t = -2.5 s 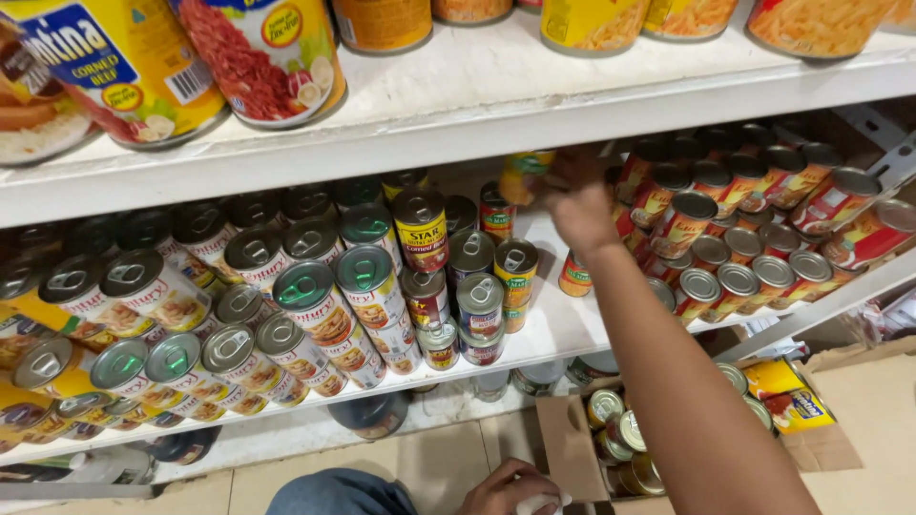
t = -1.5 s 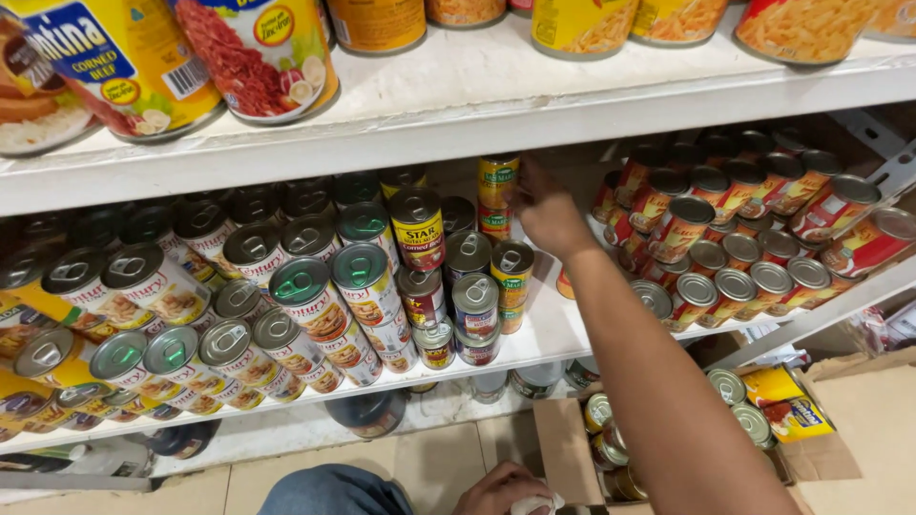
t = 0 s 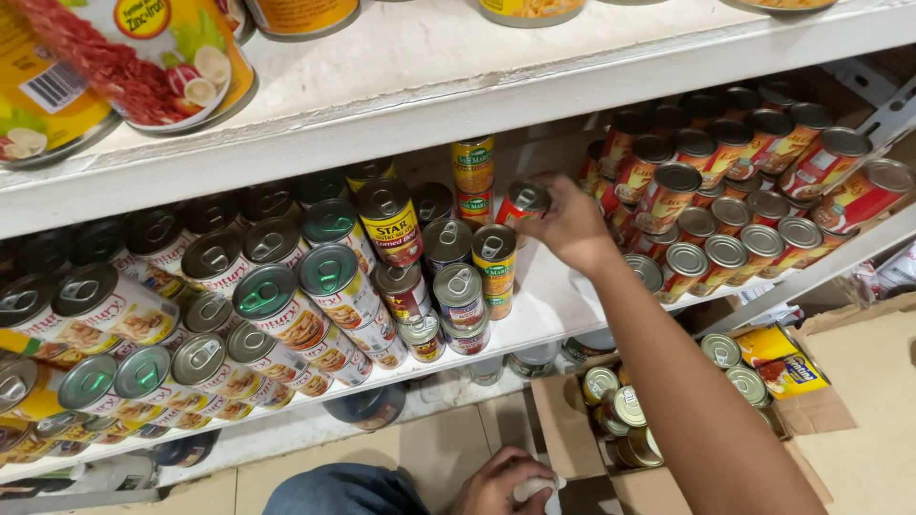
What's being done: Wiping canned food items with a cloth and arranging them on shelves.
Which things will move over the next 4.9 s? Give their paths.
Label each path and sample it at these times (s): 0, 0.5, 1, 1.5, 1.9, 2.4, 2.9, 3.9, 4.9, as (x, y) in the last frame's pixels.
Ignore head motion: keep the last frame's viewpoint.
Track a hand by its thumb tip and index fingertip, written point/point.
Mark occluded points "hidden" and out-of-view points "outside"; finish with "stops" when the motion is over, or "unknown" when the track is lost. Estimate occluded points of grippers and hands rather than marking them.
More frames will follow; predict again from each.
red San Marino can: (521, 209) (498, 196) (503, 198) (496, 204) (485, 219) stops
stack of two yellow San Marino cans: (495, 270) (495, 270) (495, 270) (495, 270) (495, 270) (495, 270) (511, 271) (526, 223) (521, 229)
right hand: (514, 225)/(529, 185) (498, 213)/(509, 150) (503, 220)/(519, 176) (507, 217)/(511, 185) (508, 203)/(505, 196) (536, 243)/(531, 226) (509, 302)/(522, 269) (521, 251)/(537, 218) unknown

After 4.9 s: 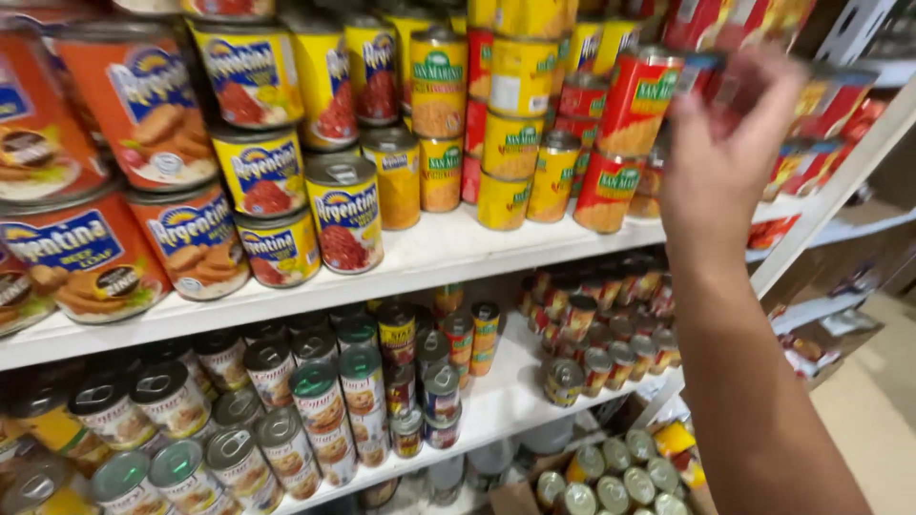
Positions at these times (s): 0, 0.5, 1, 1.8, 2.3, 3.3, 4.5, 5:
red San Marino can: (637, 103) (641, 110) (686, 205) outside outside outside outside outside
right hand: (685, 110)/(731, 67) (610, 150)/(644, 123) (652, 240)/(721, 182) outside outside outside outside/(521, 510) outside/(545, 502)

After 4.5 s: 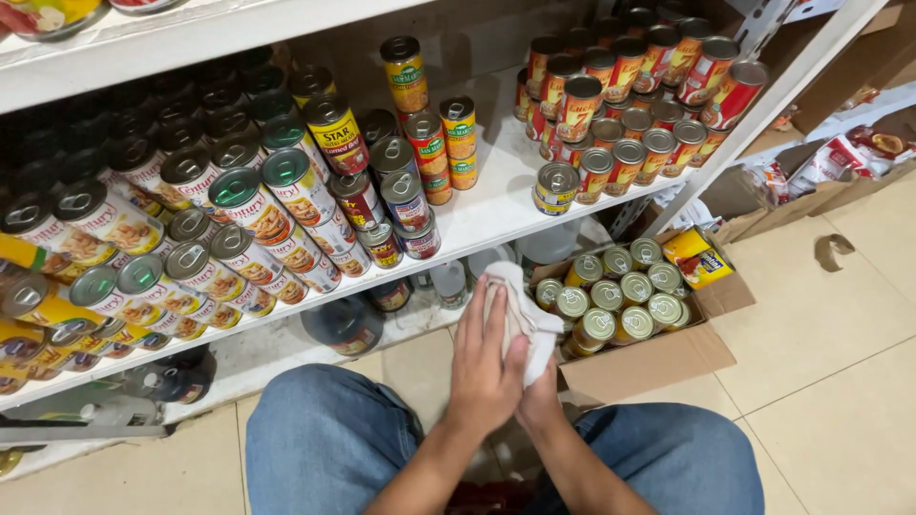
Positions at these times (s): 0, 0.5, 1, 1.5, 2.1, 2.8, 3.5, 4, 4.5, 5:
red San Marino can: (524, 343) (526, 345) (520, 341) (523, 347) (526, 347) (519, 328) (504, 338) (516, 342) (522, 321) (516, 334)
white cloth with green patch: (527, 318) (522, 322) (513, 325) (507, 330) (515, 330) (504, 342) (488, 349) (511, 328) (505, 326) (499, 343)
left hand: (518, 335)/(494, 287) (520, 347)/(498, 303) (492, 324)/(489, 288) (486, 319)/(489, 293) (508, 340)/(491, 298) (494, 336)/(480, 299) (476, 326)/(474, 305) (496, 335)/(476, 295) (515, 357)/(486, 317) (480, 334)/(482, 302)
right hand: (526, 340)/(509, 311) (522, 337)/(536, 304) (534, 345)/(521, 311) (544, 338)/(532, 306) (543, 337)/(539, 314) (521, 335)/(520, 311) (530, 326)/(506, 309) (517, 337)/(512, 310) (538, 327)/(530, 309) (533, 330)/(514, 307)

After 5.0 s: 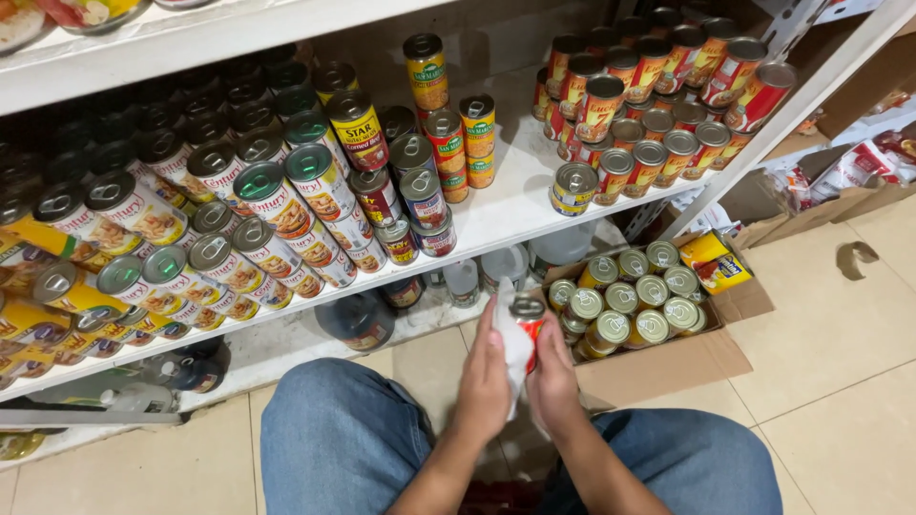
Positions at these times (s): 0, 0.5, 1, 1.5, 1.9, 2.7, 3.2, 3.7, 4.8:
red San Marino can: (528, 332) (532, 345) (539, 325) (549, 326) (523, 351) (521, 336) (527, 333) (527, 320) (467, 196)
white cloth with green patch: (511, 340) (526, 327) (534, 323) (536, 340) (507, 331) (502, 343) (510, 330) (516, 398) (515, 352)
left hand: (492, 330)/(495, 299) (507, 334)/(501, 292) (533, 355)/(511, 308) (523, 351)/(509, 312) (492, 328)/(492, 293) (486, 331)/(493, 302) (495, 323)/(492, 293) (500, 344)/(513, 331) (503, 350)/(507, 341)
right hand: (545, 329)/(526, 305) (547, 330)/(531, 309) (552, 329)/(543, 308) (562, 321)/(513, 313) (547, 337)/(517, 318) (542, 328)/(517, 313) (545, 330)/(521, 305) (537, 318)/(535, 293) (463, 207)/(486, 180)

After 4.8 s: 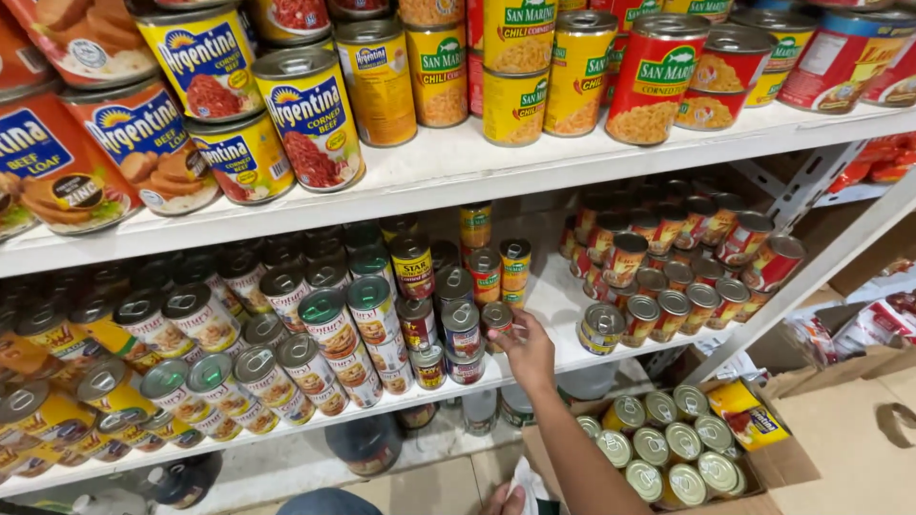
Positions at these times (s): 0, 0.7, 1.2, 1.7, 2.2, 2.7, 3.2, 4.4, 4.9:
red San Marino can: (654, 80) (654, 80) (654, 80) (651, 85) (657, 94) (568, 425) (544, 469) (534, 466) (530, 470)
white cloth with green patch: (531, 489) (536, 491) (535, 491) (519, 506) (513, 497) (492, 446) (525, 447) (537, 448) (524, 453)
left hand: (519, 487)/(523, 475) (518, 499)/(526, 492) (484, 470)/(524, 471) (479, 460)/(517, 455) (472, 458)/(520, 454) (489, 451)/(485, 421) (514, 441)/(505, 412) (542, 465)/(505, 418) (527, 469)/(491, 431)
right hand: (490, 333)/(513, 308) (501, 329)/(515, 314) (569, 301)/(565, 292) (709, 49)/(699, 36) (598, 156)/(631, 92) (574, 425)/(567, 398) (558, 465)/(546, 429) (542, 453)/(521, 432) (537, 459)/(521, 437)

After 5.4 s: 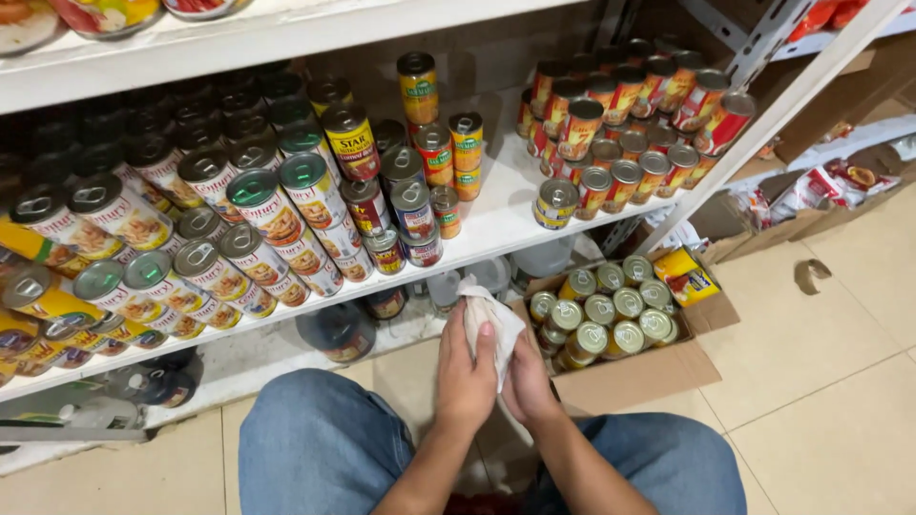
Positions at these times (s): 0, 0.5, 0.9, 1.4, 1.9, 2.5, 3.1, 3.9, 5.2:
red San Marino can: (501, 345) (497, 340) (514, 348) (517, 349) (521, 344) (519, 336) (518, 346) (536, 321) (523, 325)
white cloth with green patch: (491, 326) (481, 329) (498, 321) (504, 334) (508, 331) (507, 344) (501, 334) (514, 343) (501, 325)
left hand: (485, 328)/(463, 305) (459, 316)/(459, 296) (513, 355)/(487, 307) (488, 327)/(483, 305) (500, 325)/(483, 293) (495, 329)/(479, 299) (487, 327)/(481, 301) (501, 338)/(504, 322) (512, 350)/(487, 313)
right hand: (514, 328)/(491, 311) (508, 330)/(486, 318) (517, 332)/(487, 317) (530, 328)/(508, 308) (533, 333)/(507, 307) (538, 328)/(517, 309) (538, 327)/(521, 311) (550, 328)/(532, 311) (545, 326)/(527, 322)

